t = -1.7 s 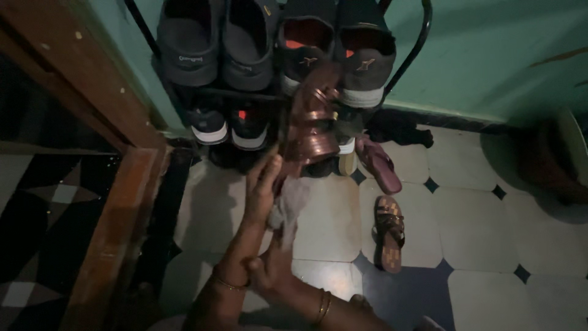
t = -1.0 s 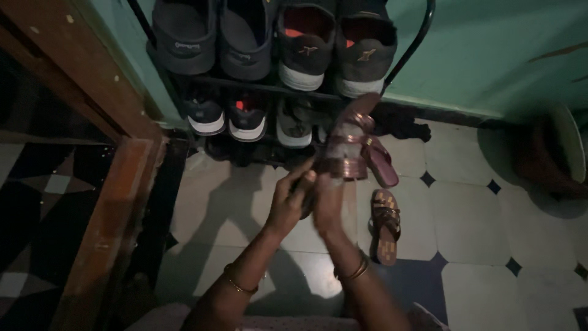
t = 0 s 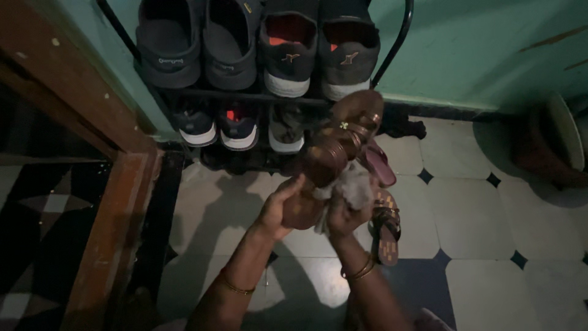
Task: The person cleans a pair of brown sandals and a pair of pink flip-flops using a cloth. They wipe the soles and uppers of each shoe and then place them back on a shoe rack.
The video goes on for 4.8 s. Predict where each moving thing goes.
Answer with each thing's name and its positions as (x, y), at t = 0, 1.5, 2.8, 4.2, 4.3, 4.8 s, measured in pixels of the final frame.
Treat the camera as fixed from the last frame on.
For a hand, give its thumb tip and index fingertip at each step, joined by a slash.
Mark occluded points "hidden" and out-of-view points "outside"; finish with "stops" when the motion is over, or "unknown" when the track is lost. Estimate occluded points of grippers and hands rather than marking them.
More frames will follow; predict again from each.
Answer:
brown strappy sandal: (333, 158) (323, 182) (318, 170) (261, 113) (272, 104) outside
grey cloth: (347, 188) (332, 150) (368, 140) (278, 220) (280, 213) (355, 78)
left hand: (297, 176)/(317, 173) (300, 199)/(299, 173) (303, 192)/(299, 177) (255, 156)/(262, 139) (261, 151)/(276, 139) (281, 148)/(294, 136)
right hand: (340, 188)/(354, 179) (353, 165)/(342, 145) (378, 144)/(382, 133) (277, 196)/(274, 163) (289, 185)/(288, 153) (356, 41)/outside

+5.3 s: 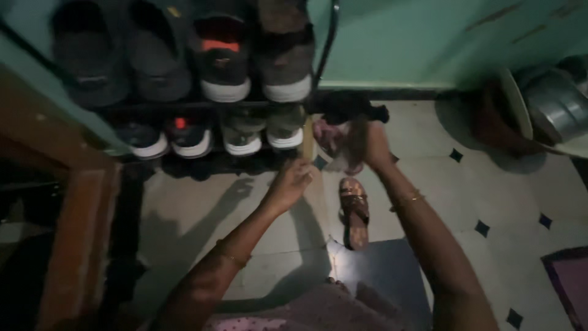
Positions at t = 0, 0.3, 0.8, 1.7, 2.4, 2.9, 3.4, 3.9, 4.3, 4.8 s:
brown strappy sandal: (354, 213) (353, 216) (362, 193) (345, 186) stops
grey cloth: (347, 154) (359, 239) (375, 193) (336, 190) (339, 189) (351, 209) (344, 197) (335, 190) (349, 192) (358, 192)
left hand: (312, 174)/(310, 160) (329, 206)/(323, 197) (323, 232)/(324, 208) (309, 212)/(311, 200) (318, 214)/(319, 205) (325, 222)/(321, 208) (323, 225)/(324, 213) (315, 222)/(314, 218) (323, 222)/(315, 204) (326, 222)/(320, 203)
right hand: (349, 138)/(352, 123) (346, 215)/(346, 197) (380, 182)/(383, 175) (340, 197)/(337, 178) (347, 194)/(347, 188) (357, 220)/(357, 202) (351, 205)/(355, 196) (336, 193)/(333, 186) (353, 189)/(352, 181) (363, 207)/(363, 195)

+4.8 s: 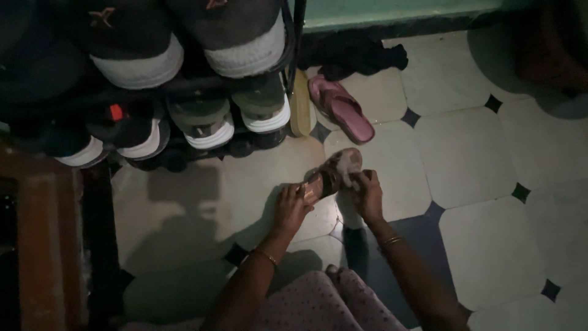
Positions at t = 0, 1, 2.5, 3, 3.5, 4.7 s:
brown strappy sandal: (328, 177) (316, 168) (319, 179) (323, 189) (330, 190) (328, 188)
grey cloth: (347, 172) (326, 167) (356, 168) (342, 171) (310, 196) (349, 172)
left hand: (312, 210)/(303, 187) (304, 201)/(296, 183) (306, 204)/(280, 181) (299, 203)/(294, 191) (289, 189)/(296, 190) (303, 206)/(292, 196)
right hand: (354, 190)/(353, 175) (324, 189)/(320, 177) (367, 166)/(369, 164) (343, 186)/(345, 165) (301, 214)/(293, 203) (358, 186)/(364, 174)

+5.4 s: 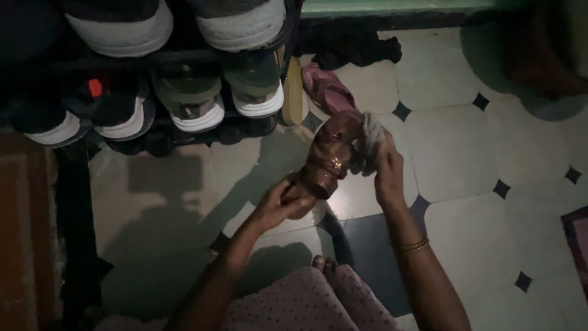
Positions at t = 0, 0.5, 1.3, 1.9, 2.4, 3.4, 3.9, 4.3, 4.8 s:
brown strappy sandal: (326, 164) (326, 176) (324, 161) (323, 163) (321, 159) (312, 164) (310, 172) stops
grey cloth: (369, 143) (356, 140) (358, 136) (366, 133) (357, 155) (309, 186) (345, 143) (299, 185) (374, 147)
left hand: (307, 199)/(300, 173) (309, 201)/(302, 182) (308, 195)/(296, 168) (310, 192)/(304, 175) (306, 182)/(311, 174) (304, 174)/(312, 178) (299, 176)/(304, 201) (286, 169)/(303, 177) (298, 173)/(314, 190)
right hand: (382, 142)/(369, 128) (351, 147)/(353, 135) (351, 145)/(355, 135) (363, 144)/(371, 134) (364, 157)/(368, 150) (308, 204)/(306, 186) (346, 151)/(350, 144) (303, 199)/(298, 186) (363, 141)/(373, 131)

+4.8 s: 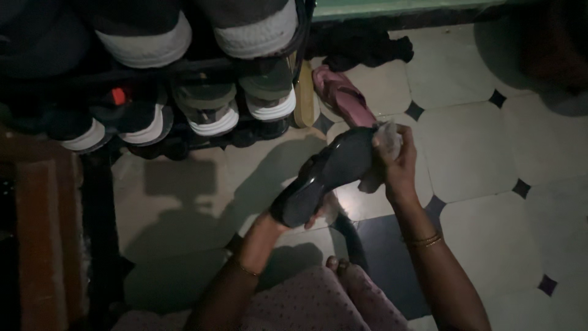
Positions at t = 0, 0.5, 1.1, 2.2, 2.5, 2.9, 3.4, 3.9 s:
brown strappy sandal: (324, 173) (333, 168) (331, 163) (325, 167) (323, 165) (333, 158) (338, 168) (333, 167)
grey cloth: (385, 147) (371, 148) (370, 142) (327, 186) (319, 183) (322, 192) (380, 125) (315, 178)
left hand: (311, 175)/(327, 193) (300, 172)/(322, 174) (297, 166)/(325, 170) (310, 165)/(332, 166) (312, 168)/(329, 170) (306, 166)/(327, 171) (304, 171)/(328, 172) (299, 177)/(317, 176)
right hand: (374, 142)/(384, 132) (364, 167)/(368, 146) (371, 162)/(373, 140) (330, 209)/(325, 191) (333, 193)/(332, 179) (329, 212)/(325, 195) (387, 128)/(388, 116) (322, 196)/(318, 181)

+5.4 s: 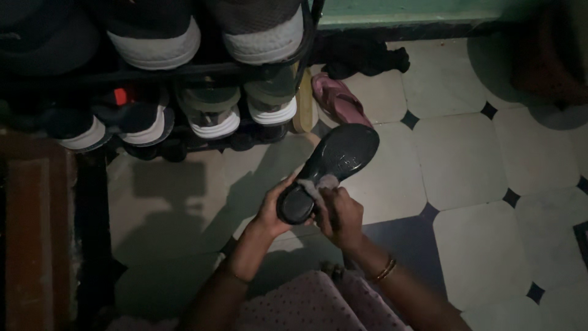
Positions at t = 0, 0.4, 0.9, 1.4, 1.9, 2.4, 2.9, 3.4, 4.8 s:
brown strappy sandal: (328, 171) (330, 155) (325, 152) (334, 148) (334, 150) (345, 170) (341, 159) (349, 169) (333, 160)
grey cloth: (321, 188) (381, 142) (361, 151) (323, 176) (343, 169) (349, 152) (340, 183) (326, 176) (362, 169)
left hand: (287, 175)/(308, 171) (317, 195)/(307, 170) (313, 191)/(282, 143) (322, 204)/(290, 149) (328, 201)/(300, 149) (323, 211)/(324, 163) (327, 207)/(312, 154) (310, 198)/(313, 177) (321, 183)/(329, 178)
right hand: (323, 201)/(327, 191) (378, 148)/(386, 135) (371, 157)/(374, 140) (327, 193)/(324, 182) (334, 192)/(343, 173) (353, 158)/(352, 139) (343, 204)/(346, 183) (328, 189)/(323, 168) (354, 178)/(363, 162)

